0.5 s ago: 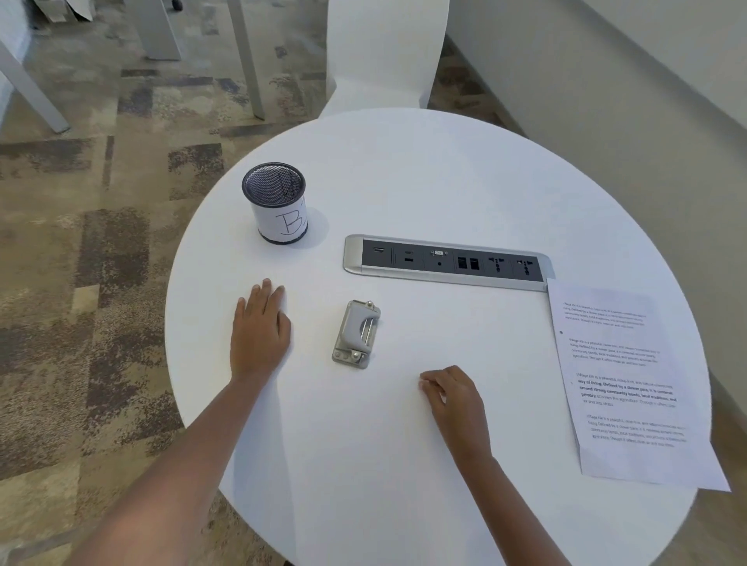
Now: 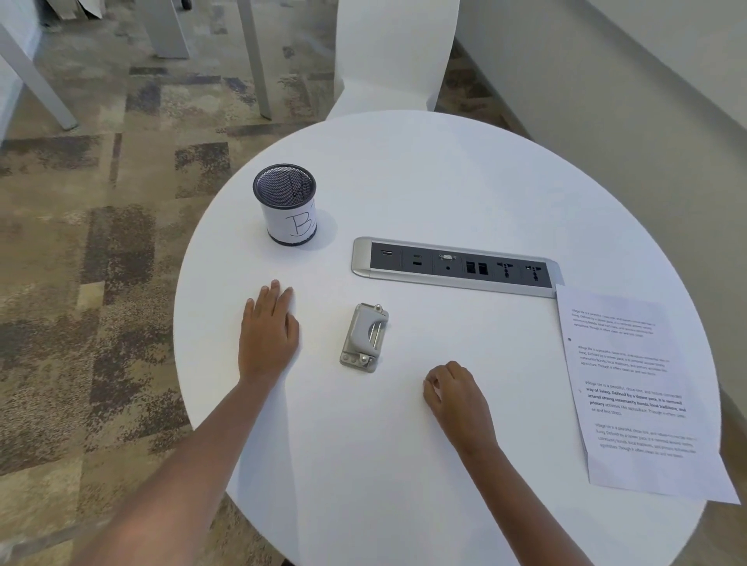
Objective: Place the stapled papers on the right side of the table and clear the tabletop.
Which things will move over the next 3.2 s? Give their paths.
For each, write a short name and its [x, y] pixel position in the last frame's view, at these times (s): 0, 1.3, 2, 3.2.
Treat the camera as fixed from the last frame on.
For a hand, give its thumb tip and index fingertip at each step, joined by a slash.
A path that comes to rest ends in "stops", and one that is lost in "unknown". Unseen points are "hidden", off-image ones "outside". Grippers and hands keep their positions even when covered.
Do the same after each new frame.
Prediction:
left hand: [284, 320]/[285, 296] [286, 327]/[289, 304] [286, 323]/[286, 306] [434, 441]/[418, 416]
right hand: [433, 376]/[435, 379] [307, 177]/[309, 180] [442, 344]/[433, 334] [522, 404]/[518, 374]

